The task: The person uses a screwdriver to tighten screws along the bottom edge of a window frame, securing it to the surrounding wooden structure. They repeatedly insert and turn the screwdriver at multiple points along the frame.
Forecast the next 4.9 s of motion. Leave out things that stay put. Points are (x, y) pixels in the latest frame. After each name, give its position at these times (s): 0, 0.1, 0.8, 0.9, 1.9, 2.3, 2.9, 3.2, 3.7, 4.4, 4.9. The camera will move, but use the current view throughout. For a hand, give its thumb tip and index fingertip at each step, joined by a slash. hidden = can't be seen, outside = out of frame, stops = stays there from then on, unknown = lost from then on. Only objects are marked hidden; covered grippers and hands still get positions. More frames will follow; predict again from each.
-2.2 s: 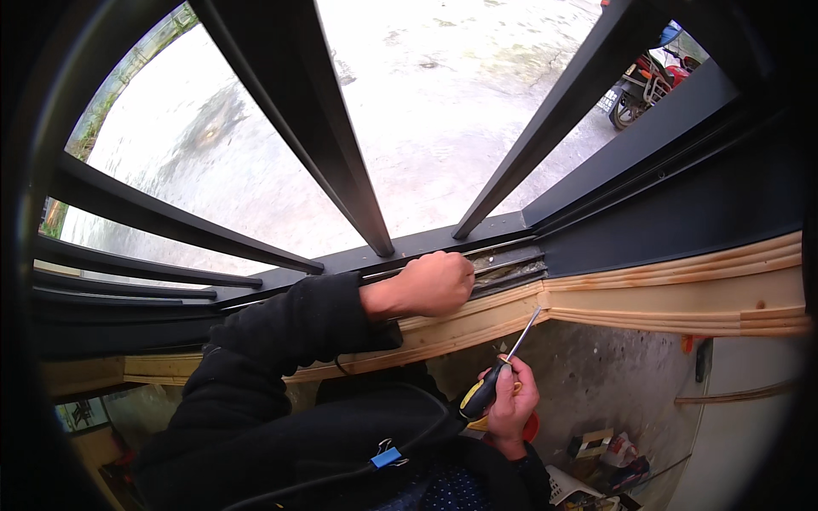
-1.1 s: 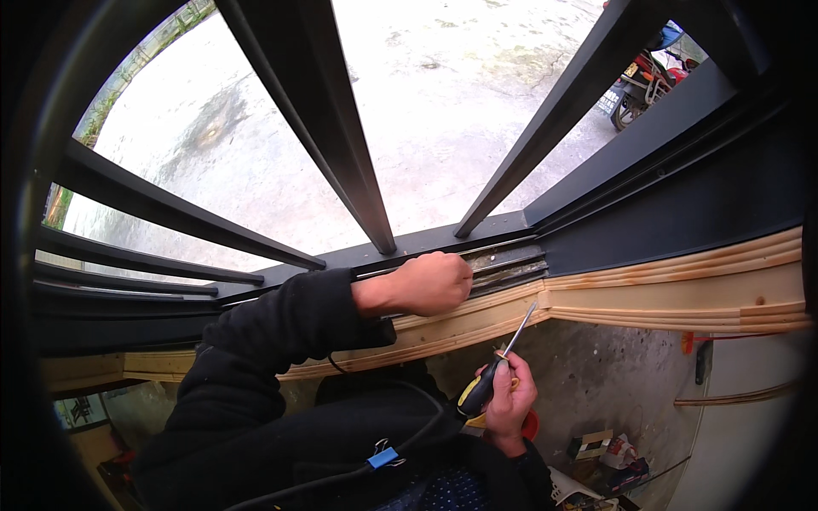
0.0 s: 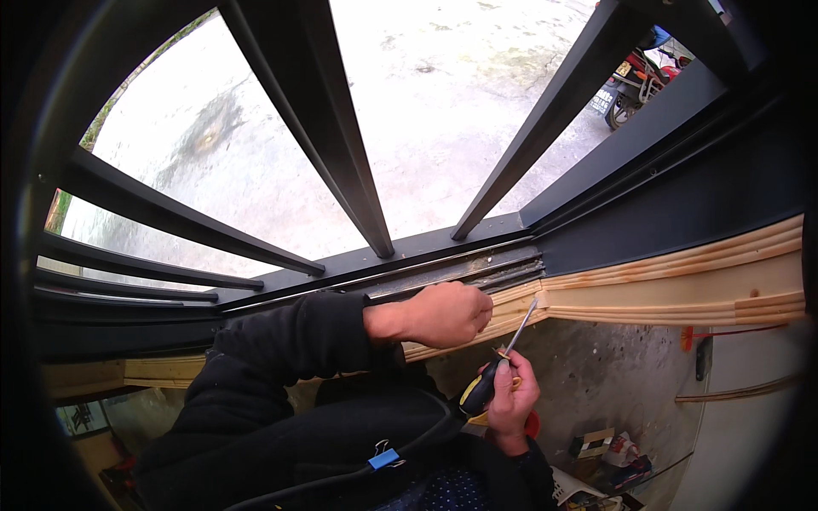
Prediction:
black and yellow flathead screwdriver: (496, 367) (496, 367) (462, 356) (460, 356) (417, 360) (339, 380) (272, 393) (278, 390) (296, 382) (331, 373) (336, 374)
small yellow paintbrush: (515, 379) (515, 380) (478, 383) (477, 382) (493, 306) (294, 299) (227, 306) (233, 305) (299, 291) (427, 262) (377, 292)
thin flat wooden stick: (517, 292) (517, 296) (512, 339) (509, 335) (467, 394) (397, 411) (318, 409) (325, 405) (344, 397) (388, 398) (392, 400)
left hand: (485, 316)/(474, 324) (484, 324)/(473, 330) (473, 352)/(472, 355) (469, 347)/(468, 351) (417, 389)/(424, 388) (352, 406)/(353, 406) (293, 413)/(291, 413) (298, 410)/(295, 412) (314, 404)/(313, 403) (348, 398)/(344, 398) (350, 399)/(347, 399)
right hand: (502, 364)/(500, 351) (504, 365)/(502, 354) (452, 369)/(460, 353) (450, 367)/(459, 349) (508, 307)/(512, 308) (312, 301)/(309, 291) (236, 304)/(236, 299) (242, 299)/(241, 295) (306, 282)/(313, 283) (450, 255)/(452, 255) (404, 286)/(402, 285)

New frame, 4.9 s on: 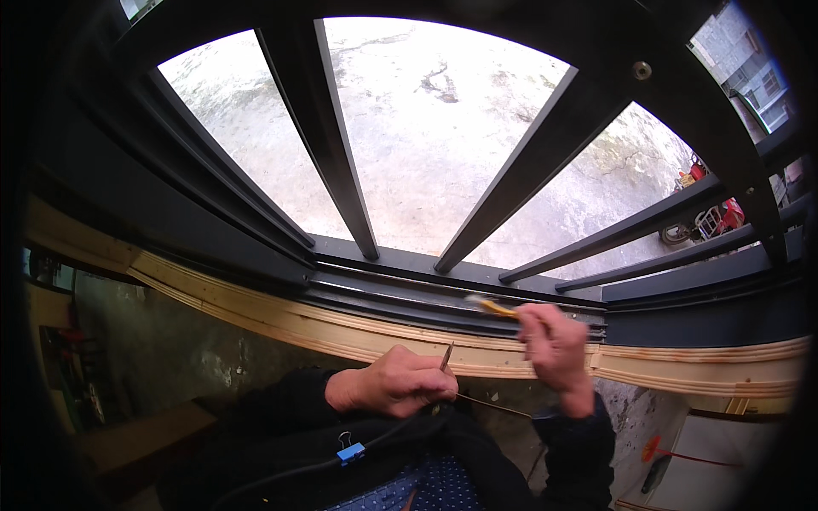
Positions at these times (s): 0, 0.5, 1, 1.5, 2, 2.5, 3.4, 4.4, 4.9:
black and yellow flathead screwdriver: (442, 369) (453, 371) (464, 372) (472, 374) (473, 373) (488, 379) stops
small yellow paintbrush: (498, 309) (590, 318) (525, 315) (554, 318) (518, 330) (551, 334) (597, 337) (602, 344) (594, 343)
thin flat wooden stick: (492, 405) (499, 410) (506, 411) (513, 414) (513, 414) (523, 422) stops
left hand: (444, 396)/(448, 395) (453, 399)/(457, 399) (463, 400)/(466, 398) (469, 401)/(475, 399) (470, 402)/(476, 401) (481, 403)/(483, 404) (481, 405)/(486, 404) (483, 404)/(490, 403) (486, 406)/(492, 406)
right hand: (526, 313)/(523, 312) (602, 316)/(601, 318) (550, 306)/(550, 310) (575, 312)/(577, 317) (545, 329)/(544, 329) (576, 334)/(576, 336) (609, 332)/(609, 335) (609, 344)/(609, 345) (600, 342)/(598, 345)

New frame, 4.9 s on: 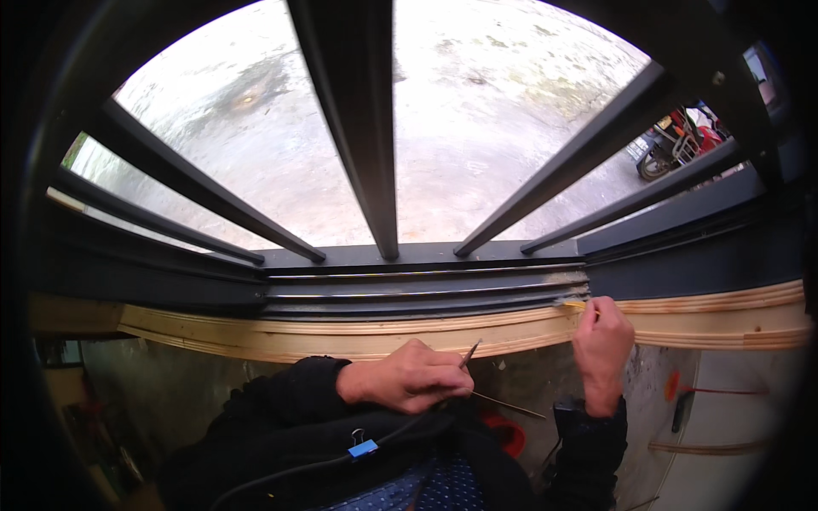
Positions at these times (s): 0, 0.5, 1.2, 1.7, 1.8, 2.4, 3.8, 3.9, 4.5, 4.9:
black and yellow flathead screwdriver: (463, 364) (450, 373) (443, 386) (447, 392) (432, 391) (371, 408) (393, 416) (401, 416) (399, 409) (388, 400)
small yellow paintbrush: (575, 304) (537, 306) (384, 316) (427, 305) (374, 306) (345, 312) (577, 303) (573, 293) (445, 286) (540, 280)
thin flat wooden stick: (507, 405) (495, 418) (486, 434) (484, 441) (474, 439) (427, 441) (433, 464) (443, 464) (446, 451) (434, 444)
left hand: (460, 394)/(466, 393) (449, 403)/(455, 402) (429, 416)/(437, 414) (430, 419)/(439, 417) (418, 419)/(425, 418) (379, 436)/(378, 436) (388, 443)/(392, 444) (397, 443)/(400, 445) (397, 435)/(401, 439) (389, 429)/(390, 432)
right hand: (581, 301)/(580, 305) (560, 303)/(559, 307) (413, 310)/(414, 310) (459, 305)/(458, 304) (402, 305)/(400, 301) (364, 300)/(371, 302) (581, 293)/(585, 293) (584, 292)/(586, 291) (478, 275)/(476, 276) (548, 265)/(549, 272)

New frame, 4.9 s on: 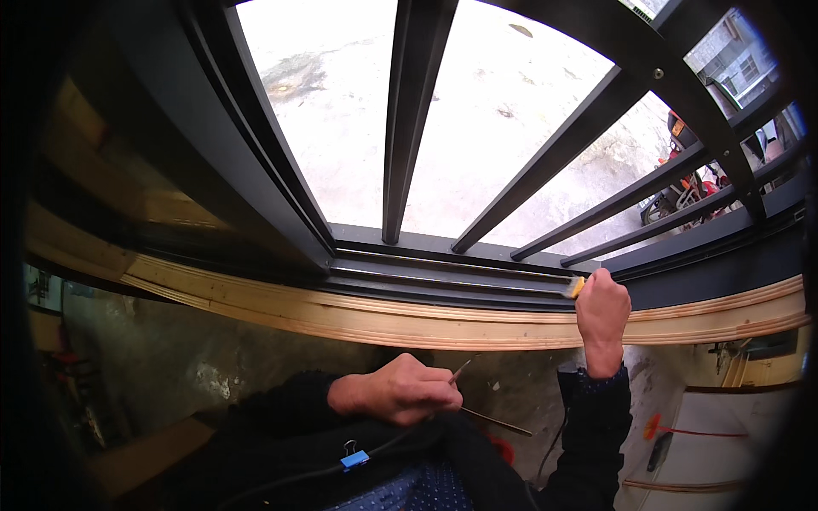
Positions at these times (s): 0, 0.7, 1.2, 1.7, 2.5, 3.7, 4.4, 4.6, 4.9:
black and yellow flathead screwdriver: (452, 378) (452, 375) (469, 360) (545, 387) (544, 349) (546, 356) (594, 378) stops
small yellow paintbrush: (578, 287) (562, 293) (571, 328) (537, 396) (598, 296) (559, 373) (599, 377) stops
thin flat wooden stick: (495, 420) (491, 420) hidden hidden (586, 341) (600, 327) (596, 358) (595, 367) (589, 371)
left hand: (449, 408)/(453, 409) (446, 404)/(449, 405) (479, 367)/(478, 371) (566, 372)/(555, 381) (560, 347)/(550, 357) (577, 329)/(567, 340) (572, 347)/(558, 362) (573, 366)/(557, 380) (569, 374)/(550, 388)
right hand: (585, 275)/(585, 281) (582, 291)/(582, 292) (589, 330)/(595, 310) (547, 381)/(537, 372) (598, 282)/(601, 286) (555, 353)/(540, 351) (576, 364)/(580, 363) (578, 361)/(575, 358) (579, 364)/(573, 370)

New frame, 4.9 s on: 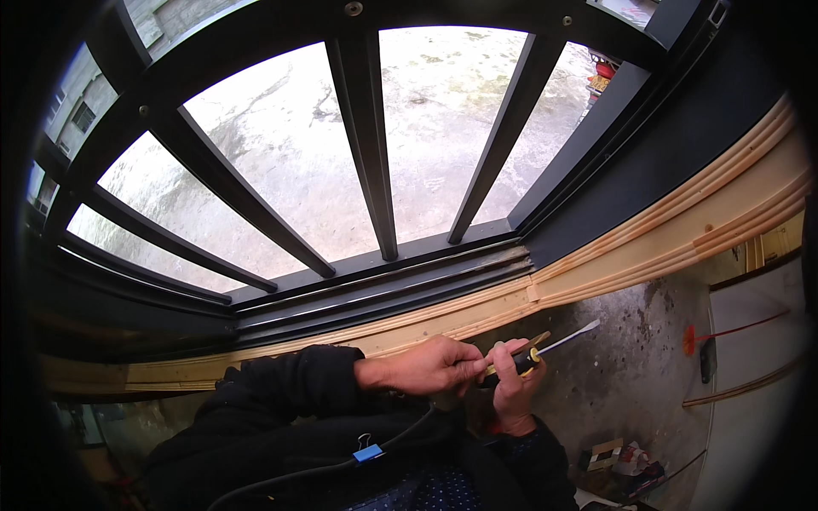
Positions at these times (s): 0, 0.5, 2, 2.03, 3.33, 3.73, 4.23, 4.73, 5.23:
black and yellow flathead screwdriver: (527, 359) (511, 361) (474, 368) (473, 367) (465, 373) (503, 371) (502, 376) (500, 371) (508, 370)
small yellow paintbrush: (533, 356) (461, 387) hidden hidden hidden hidden hidden hidden hidden
thin flat wooden stick: (518, 353) (422, 348) hidden hidden (433, 374) (452, 313) (478, 270) (478, 271) (502, 265)
left hand: (485, 365)/(477, 382) (456, 270)/(468, 292) (469, 356)/(475, 353) (467, 355)/(474, 352) (437, 354)/(428, 361) (426, 312)/(422, 317) (442, 280)/(431, 299) (428, 283)/(425, 284) (455, 274)/(471, 266)
right hand: (499, 348)/(497, 356) (482, 356)/(482, 364) (446, 369)/(460, 366) (445, 370)/(459, 365) (462, 369)/(468, 371) (472, 365)/(487, 362) (475, 371)/(488, 373) (472, 367)/(486, 367) (481, 365)/(495, 366)

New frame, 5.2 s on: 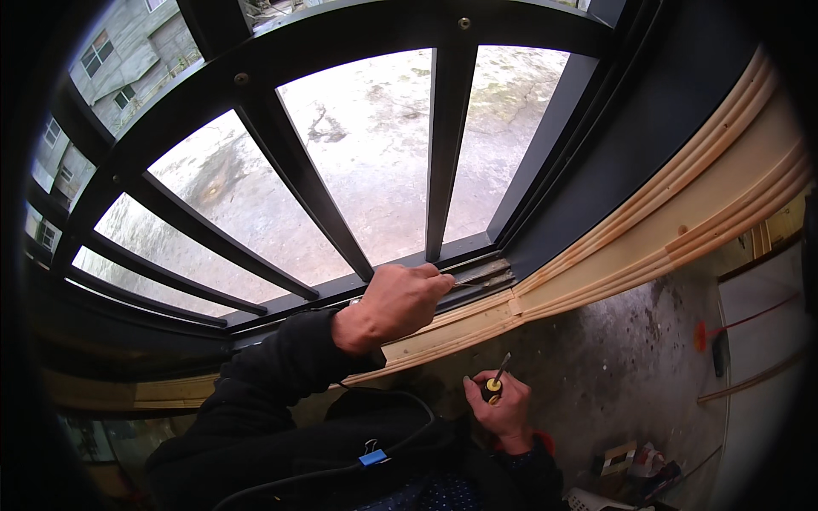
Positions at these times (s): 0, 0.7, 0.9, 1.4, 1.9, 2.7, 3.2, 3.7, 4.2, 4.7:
thin flat wooden stick: (479, 280) (482, 276) (485, 274) (487, 275) (485, 277) (483, 276) (483, 277) (481, 278) (486, 319) (470, 299)
left hand: (432, 292)/(448, 283) (431, 291)/(448, 284) (439, 291)/(454, 287) (452, 292)/(453, 293) (463, 289)/(454, 292) (462, 282)/(455, 294) (460, 282)/(454, 292) (458, 282)/(454, 292) (457, 320)/(454, 319) (442, 308)/(437, 311)

